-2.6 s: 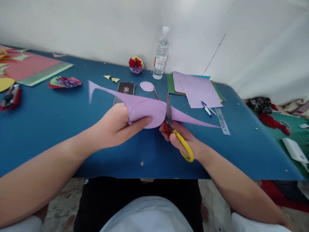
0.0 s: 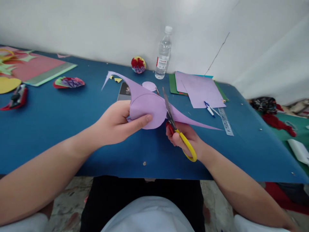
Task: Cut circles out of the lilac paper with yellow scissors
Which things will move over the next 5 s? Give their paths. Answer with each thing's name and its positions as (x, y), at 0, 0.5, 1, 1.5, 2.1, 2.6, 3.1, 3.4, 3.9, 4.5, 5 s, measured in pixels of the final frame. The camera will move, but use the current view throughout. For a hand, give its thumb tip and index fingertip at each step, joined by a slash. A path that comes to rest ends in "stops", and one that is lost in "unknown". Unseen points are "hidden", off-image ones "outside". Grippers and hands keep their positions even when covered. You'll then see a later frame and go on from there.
yellow and red handled scissors: (174, 127) (175, 127) (174, 126) (175, 126) (174, 129) (176, 127) (175, 128) (174, 129) (174, 130) (172, 131) (171, 132)
lilac paper with traced circle and curved cutouts: (152, 108) (152, 107) (151, 107) (151, 105) (150, 102) (154, 109) (155, 113) (156, 114) (154, 109) (153, 108) (150, 108)
left hand: (153, 118)/(139, 128) (153, 118)/(139, 127) (150, 116)/(138, 127) (148, 112)/(141, 122) (145, 106)/(137, 117) (149, 116)/(135, 128) (148, 121)/(139, 131) (150, 122)/(141, 132) (151, 118)/(134, 130) (150, 117)/(145, 124) (152, 116)/(148, 118)
right hand: (171, 134)/(168, 137) (171, 134)/(169, 137) (171, 133)/(170, 138) (172, 135)/(173, 140) (167, 137)/(169, 139) (175, 138)/(159, 130) unknown

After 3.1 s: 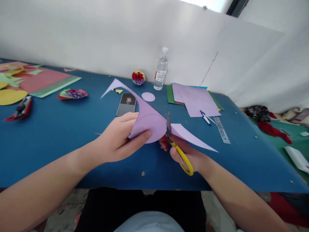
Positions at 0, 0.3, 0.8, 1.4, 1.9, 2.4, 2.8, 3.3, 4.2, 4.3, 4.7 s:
lilac paper with traced circle and curved cutouts: (154, 124) (155, 125) (153, 120) (152, 119) (150, 119) (153, 124) (153, 125) (153, 125) stops
left hand: (148, 131)/(140, 141) (150, 132)/(142, 142) (150, 128)/(135, 140) (149, 127)/(145, 133) (151, 126)/(148, 129) (149, 131)/(144, 129) (151, 134)/(147, 132) (152, 133)/(151, 128) (151, 128)/(148, 133) stops

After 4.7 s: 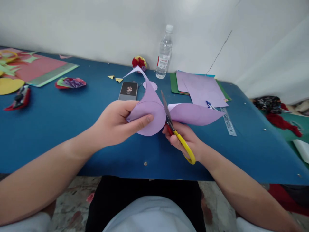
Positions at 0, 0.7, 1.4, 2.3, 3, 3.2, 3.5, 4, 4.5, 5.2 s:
lilac paper with traced circle and curved cutouts: (156, 113) (153, 113) (150, 116) (152, 113) (152, 113) stops
left hand: (153, 118)/(149, 122) (152, 119)/(141, 127) (150, 122)/(131, 127) (149, 118)/(138, 126) (149, 118)/(140, 125) (150, 117)/(140, 124) (151, 118)/(141, 125) (151, 118)/(145, 123) stops
right hand: (169, 135)/(165, 135) (160, 142)/(164, 135) (159, 141)/(167, 137) (160, 141)/(166, 135) (159, 142)/(159, 131) (160, 141)/(158, 127) (161, 140)/(162, 133) (161, 138)/(164, 136) stops

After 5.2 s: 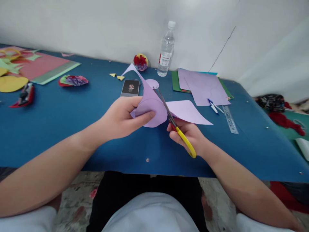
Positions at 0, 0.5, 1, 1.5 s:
left hand: (154, 114)/(147, 118) (154, 114)/(147, 118) (153, 113)/(148, 117) (151, 111)/(151, 110)

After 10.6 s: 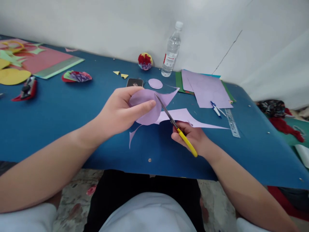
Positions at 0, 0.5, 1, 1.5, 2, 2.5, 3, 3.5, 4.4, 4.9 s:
left hand: (158, 103)/(152, 108) (162, 113)/(153, 119) unknown

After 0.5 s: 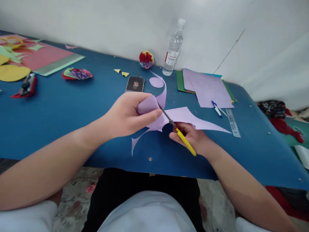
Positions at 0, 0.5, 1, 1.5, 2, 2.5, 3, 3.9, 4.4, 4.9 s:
lilac paper with traced circle and curved cutouts: (155, 108) (157, 108) (159, 109) (159, 109) (159, 112) (160, 115) (157, 110) (157, 113) (156, 116) (156, 116)
right hand: (165, 134)/(169, 132) (167, 133)/(170, 130) (167, 133)/(176, 134) (167, 133)/(176, 133) (167, 133)/(175, 134) (166, 133)/(175, 133) (166, 134)/(175, 134) (164, 135)/(175, 134) (164, 135)/(176, 134) (165, 134)/(172, 132)

